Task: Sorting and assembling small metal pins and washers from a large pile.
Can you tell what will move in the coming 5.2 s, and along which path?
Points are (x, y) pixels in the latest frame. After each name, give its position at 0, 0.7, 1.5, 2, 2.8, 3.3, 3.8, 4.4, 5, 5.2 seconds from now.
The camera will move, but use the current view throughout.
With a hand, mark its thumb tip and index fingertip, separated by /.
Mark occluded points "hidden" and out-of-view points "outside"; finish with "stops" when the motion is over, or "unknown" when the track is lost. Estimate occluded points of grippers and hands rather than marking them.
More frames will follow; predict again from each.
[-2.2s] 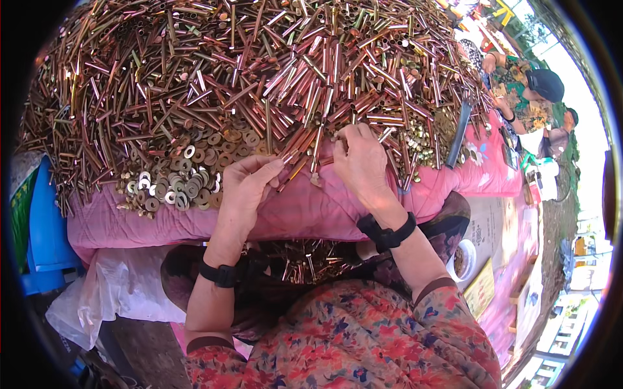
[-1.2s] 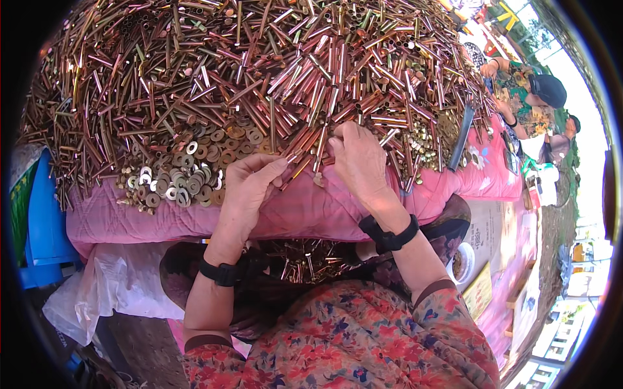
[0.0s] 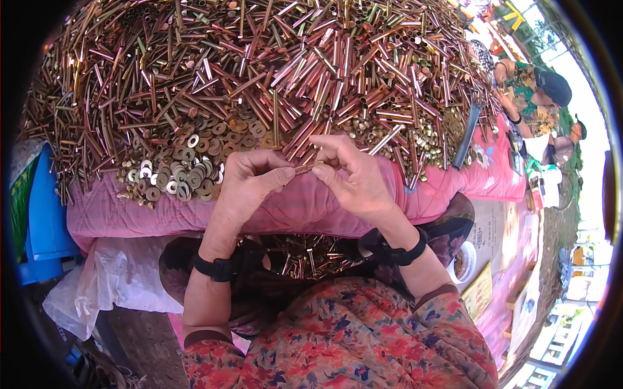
brass-colored metal pin: (275, 117) (275, 117) (275, 117) (223, 130) (260, 158) (268, 146) (284, 154) (296, 159) stops
copper-colored metal sleeve: hidden hidden hidden hidden hidden hidden (326, 136) (319, 148) (301, 155) (301, 158)
left hand: (290, 171)/(291, 172) (294, 173)/(293, 175) (279, 134)/(271, 128) (226, 127)/(240, 119) (267, 146)/(268, 150) (261, 146)/(261, 148) (275, 154)/(274, 155) (283, 166)/(282, 165) stops
right hand: (319, 165)/(317, 140) (319, 168)/(323, 127) (329, 151)/(330, 136) (289, 152)/(289, 147) (289, 147)/(283, 132) (308, 148)/(311, 137) (338, 130)/(338, 119) (332, 142)/(339, 133) (372, 137)/(375, 131) (370, 136)/(372, 130)

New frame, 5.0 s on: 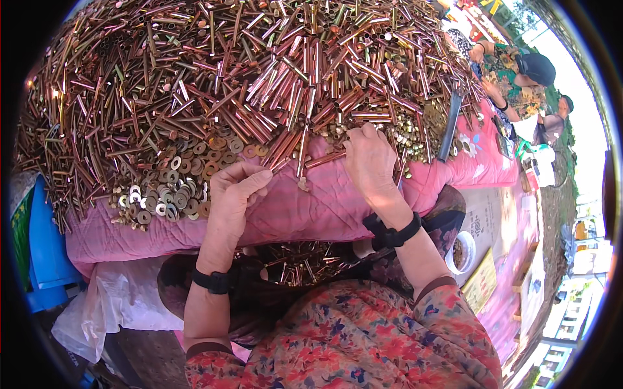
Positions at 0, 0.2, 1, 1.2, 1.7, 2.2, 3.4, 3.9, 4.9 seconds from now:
brass-colored metal pin: (274, 169) (275, 172) (278, 180) (282, 181) (281, 182) (284, 182) hidden hidden hidden
copper-colored metal sleeve: (279, 166) (280, 169) (281, 179) (285, 180) (285, 181) (285, 182) hidden hidden hidden
left hand: (266, 172)/(266, 173) (265, 176)/(263, 175) (266, 182)/(267, 181) (269, 184)/(271, 184) (267, 184)/(270, 182) (265, 185)/(271, 182) (281, 166)/(269, 149) (247, 133)/(232, 120) (241, 152)/(236, 133)
right hand: (351, 139)/(354, 133) (349, 139)/(350, 133) (302, 176)/(296, 168) (302, 173)/(299, 173) (301, 186)/(297, 149) (299, 182)/(302, 135) (313, 166)/(313, 151) (287, 165)/(289, 151) (290, 164)/(291, 156)

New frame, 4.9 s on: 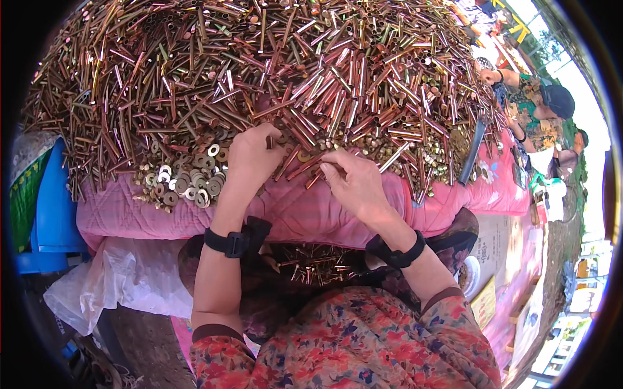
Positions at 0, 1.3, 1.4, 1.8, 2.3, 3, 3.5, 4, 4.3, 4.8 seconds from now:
brass-colored metal pin: (274, 142) (287, 148) (287, 148) (280, 150) (262, 136) (299, 157) (311, 164) (314, 162) (323, 171) (321, 179)
copper-colored metal sleeve: hidden hidden hidden hidden hidden (342, 133) (315, 160) (317, 160) (324, 171) (322, 179)
left hand: (278, 149)/(275, 131) (273, 151)/(271, 143) (276, 151)/(274, 144) (275, 155)/(275, 151) (251, 144)/(253, 147) (288, 160)/(289, 158) (302, 161)/(308, 162) (300, 161)/(301, 171) (308, 167)/(305, 172) (311, 177)/(309, 179)
right hand: (326, 167)/(327, 161) (311, 149)/(312, 145) (313, 148)/(314, 143) (295, 156)/(293, 146) (302, 166)/(290, 157) (342, 136)/(342, 130) (317, 177)/(320, 173) (363, 164)/(366, 159) (350, 163)/(350, 156) (337, 173)/(334, 171)

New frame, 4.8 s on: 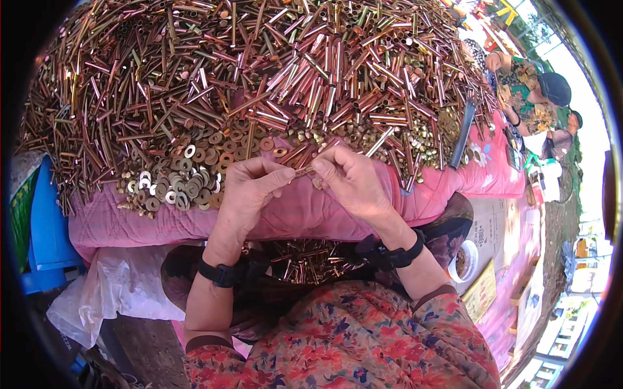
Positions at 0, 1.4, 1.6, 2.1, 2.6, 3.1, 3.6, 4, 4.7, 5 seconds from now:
brass-colored metal pin: (250, 139) (249, 139) (247, 139) (250, 151) (256, 151) (255, 144) (267, 147) (269, 156) (259, 143) (266, 147)
copper-colored metal sleeve: hidden hidden hidden hidden hidden (306, 122) (319, 124) (301, 141) (264, 139) (272, 143)
flat metal washer: (279, 152) (276, 150) (277, 150) (281, 147) (266, 146) (263, 138) (273, 143) (272, 155) hidden hidden
left hand: (290, 171)/(288, 173) (253, 151)/(243, 140) (252, 152)/(241, 142) (246, 146)/(237, 147) (251, 158)/(250, 156) (244, 149)/(243, 153) (255, 155)/(254, 154) (265, 154)/(266, 152) (251, 149)/(254, 151) (259, 154)/(259, 155)
right hand: (318, 165)/(315, 163) (279, 153)/(283, 144) (278, 152)/(284, 149) (287, 148)/(292, 150) (284, 157)/(282, 149) (305, 128)/(310, 120) (330, 122)/(328, 118) (310, 135)/(309, 133) (304, 142)/(311, 139) (307, 148)/(311, 138)

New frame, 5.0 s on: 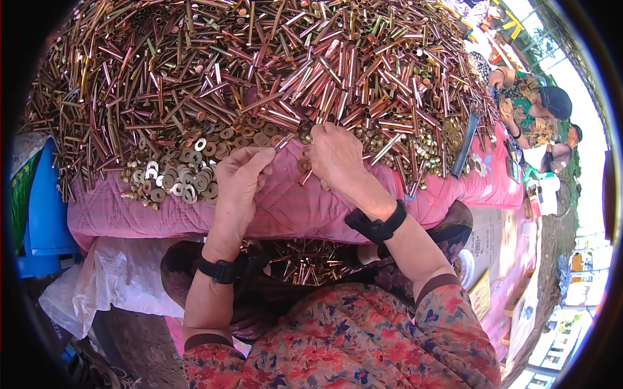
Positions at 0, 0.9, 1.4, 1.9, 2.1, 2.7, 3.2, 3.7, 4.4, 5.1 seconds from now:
brass-colored metal pin: (279, 145) (285, 166) (288, 168) (291, 172) (299, 168) (291, 176) (302, 172) (293, 180) (310, 175) (306, 173)
copper-colored metal sleeve: (283, 142) (285, 166) (288, 168) (291, 172) (301, 167) (291, 176) (304, 172) (293, 180) (312, 175) (308, 172)
small brass nut: hidden (322, 146) (316, 155) (318, 162) (315, 164) (319, 166) (319, 169) (319, 173) (322, 169) (325, 166)
left hand: (270, 152)/(269, 153) (279, 158)/(278, 162) (280, 161)/(281, 164) (284, 166)/(282, 171) (285, 166)/(283, 171) (285, 167)/(277, 174) (290, 169)/(284, 178) (290, 172)/(284, 179) (298, 175)/(294, 182) (292, 170)/(288, 182)
right hand: (315, 150)/(320, 140) (324, 148)/(320, 140) (320, 158)/(315, 146) (319, 167)/(316, 160) (319, 166)/(318, 161) (322, 170)/(321, 162) (322, 168)/(321, 169) (324, 175)/(324, 168) (329, 156)/(330, 183) (335, 169)/(329, 163)

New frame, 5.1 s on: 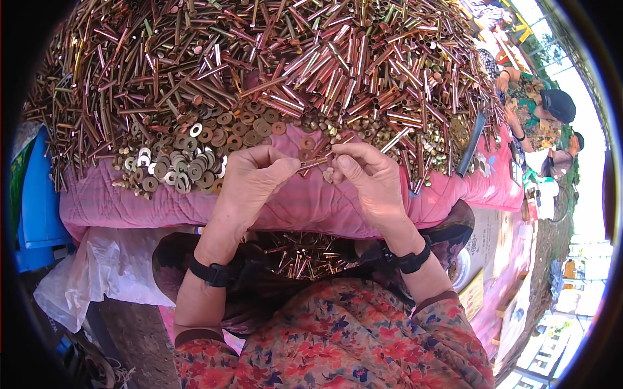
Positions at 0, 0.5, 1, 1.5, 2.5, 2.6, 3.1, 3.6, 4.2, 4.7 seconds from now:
brass-colored metal pin: (310, 164) (313, 167) (312, 168) (316, 171) (319, 176) (320, 174) (322, 176) (324, 175) (303, 226) hidden
copper-colored metal sleeve: (311, 163) (315, 166) (313, 168) (317, 171) (320, 176) (321, 174) (323, 176) (325, 175) (303, 226) hidden
small brass nut: (330, 158) (336, 161) (331, 164) (333, 167) (336, 173) hidden hidden hidden hidden hidden
left hand: (295, 161)/(289, 173) (297, 164)/(294, 174) (298, 167)/(297, 174) (302, 170)/(298, 175) (307, 177)/(302, 180) (307, 174)/(302, 178) (310, 175)/(305, 181) (311, 173)/(308, 179) (317, 183)/(315, 182) (281, 129)/(292, 111)
right hand: (341, 161)/(334, 155) (337, 169)/(337, 153) (335, 171)/(334, 157) (336, 165)/(333, 161) (337, 159)/(333, 175) (338, 159)/(332, 174) (337, 167)/(335, 172) (342, 166)/(341, 173) (340, 171)/(341, 177) (324, 173)/(316, 161)

